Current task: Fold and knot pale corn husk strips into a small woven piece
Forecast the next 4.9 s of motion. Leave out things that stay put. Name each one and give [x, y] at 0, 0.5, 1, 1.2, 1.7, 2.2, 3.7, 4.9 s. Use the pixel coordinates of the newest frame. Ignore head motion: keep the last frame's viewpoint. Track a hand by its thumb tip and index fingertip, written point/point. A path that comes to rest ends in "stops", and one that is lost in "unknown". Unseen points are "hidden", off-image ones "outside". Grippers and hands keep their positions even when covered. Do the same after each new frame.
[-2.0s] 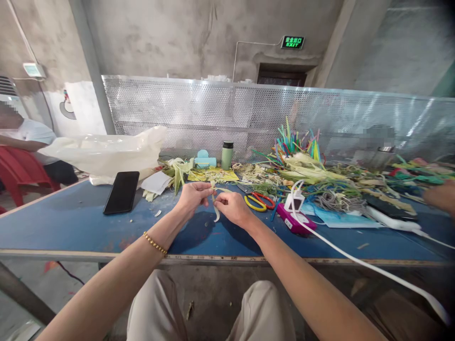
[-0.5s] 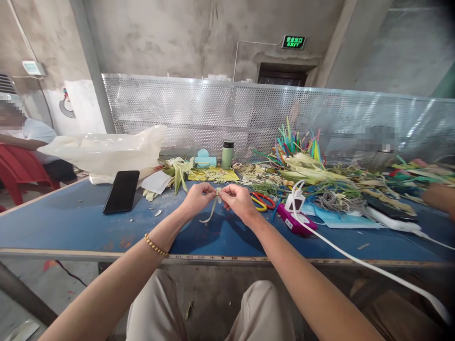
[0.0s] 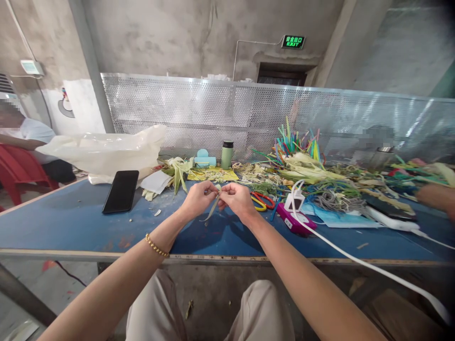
right hand: [219, 196]/[220, 193] [219, 193]/[222, 191] [218, 190]/[218, 193] [218, 190]/[220, 195] [220, 191]/[220, 196] [219, 187]/[220, 194] [219, 190]/[220, 194] [221, 195]/[222, 195]

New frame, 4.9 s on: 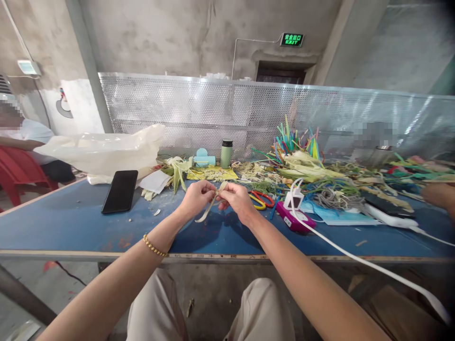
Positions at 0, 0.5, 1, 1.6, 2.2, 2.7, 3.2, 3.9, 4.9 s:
left hand: [214, 193]/[216, 190] [217, 188]/[215, 190] [217, 186]/[213, 190] [215, 187]/[211, 193] [220, 194]/[216, 197] [220, 194]/[213, 196] [218, 192]/[213, 194] [220, 199]/[211, 199] [221, 193]/[215, 193]
right hand: [220, 194]/[221, 194] [223, 185]/[226, 188] [218, 196]/[217, 201] [218, 199]/[218, 204] [219, 203]/[218, 208] [218, 205]/[218, 209] [218, 199]/[216, 204] [216, 198]/[215, 201] [216, 192]/[218, 194]

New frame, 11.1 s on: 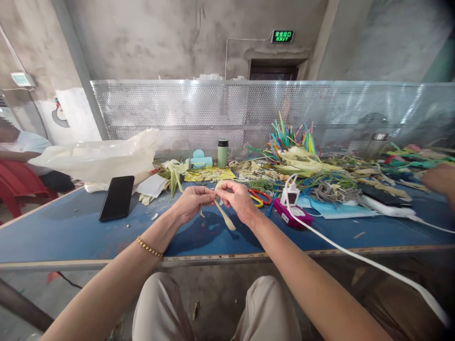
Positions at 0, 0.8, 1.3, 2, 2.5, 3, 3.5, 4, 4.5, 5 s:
pale corn husk strip: [216, 201] [216, 196] [216, 195] [220, 187] [217, 186] [218, 187] [224, 191] [223, 188] [223, 191] [221, 192]
left hand: [219, 196]/[216, 196] [218, 196]/[217, 197] [213, 200]/[212, 204] [224, 188]/[225, 191] [222, 183]/[221, 183] [225, 185]/[221, 188] [228, 193]/[225, 193] [226, 197]/[225, 199] [228, 196]/[225, 198] [226, 191]/[220, 196]
right hand: [216, 191]/[220, 194] [215, 193]/[218, 198] [218, 191]/[220, 195] [220, 181]/[225, 185] [217, 179]/[222, 180] [217, 179]/[223, 184] [220, 182]/[222, 187] [221, 183]/[225, 183] [223, 179]/[224, 179] [219, 182]/[221, 183]

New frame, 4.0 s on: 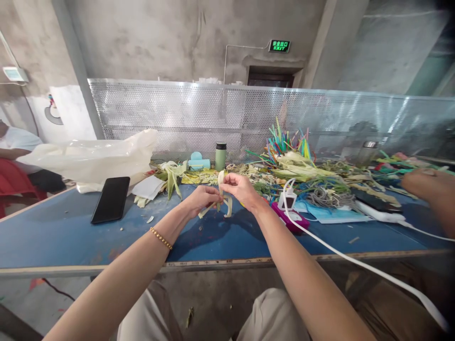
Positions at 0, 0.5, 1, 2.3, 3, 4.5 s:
pale corn husk strip: [221, 191] [221, 194] [219, 195] [216, 191] [220, 190] [211, 184]
left hand: [223, 200]/[222, 202] [226, 199]/[223, 201] [224, 194]/[218, 199] [216, 194]/[218, 192] [221, 190]/[221, 192] [211, 185]/[209, 183]
right hand: [219, 186]/[223, 186] [221, 182]/[222, 182] [217, 184]/[219, 186] [219, 186]/[217, 189] [231, 187]/[220, 184] [221, 183]/[219, 184]

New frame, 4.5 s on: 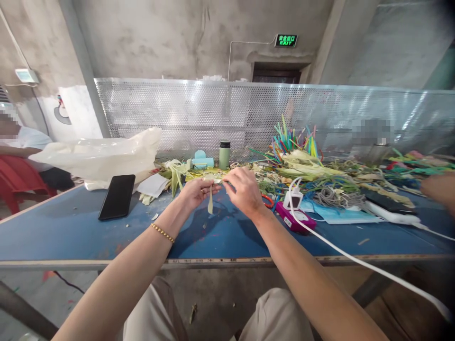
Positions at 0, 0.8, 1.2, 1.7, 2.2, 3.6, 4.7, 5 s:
left hand: [215, 184]/[213, 181] [213, 180]/[211, 178] [213, 181]/[211, 179] [211, 180]/[209, 178] [211, 180]/[212, 178] [218, 186]/[213, 184] [224, 183]/[220, 186] [224, 184]/[219, 188]
right hand: [225, 182]/[223, 183] [214, 194]/[215, 187] [215, 189]/[215, 190] [212, 196]/[209, 193] [215, 187]/[215, 188] [220, 181]/[220, 183] [225, 177]/[228, 185] [223, 186]/[222, 189]

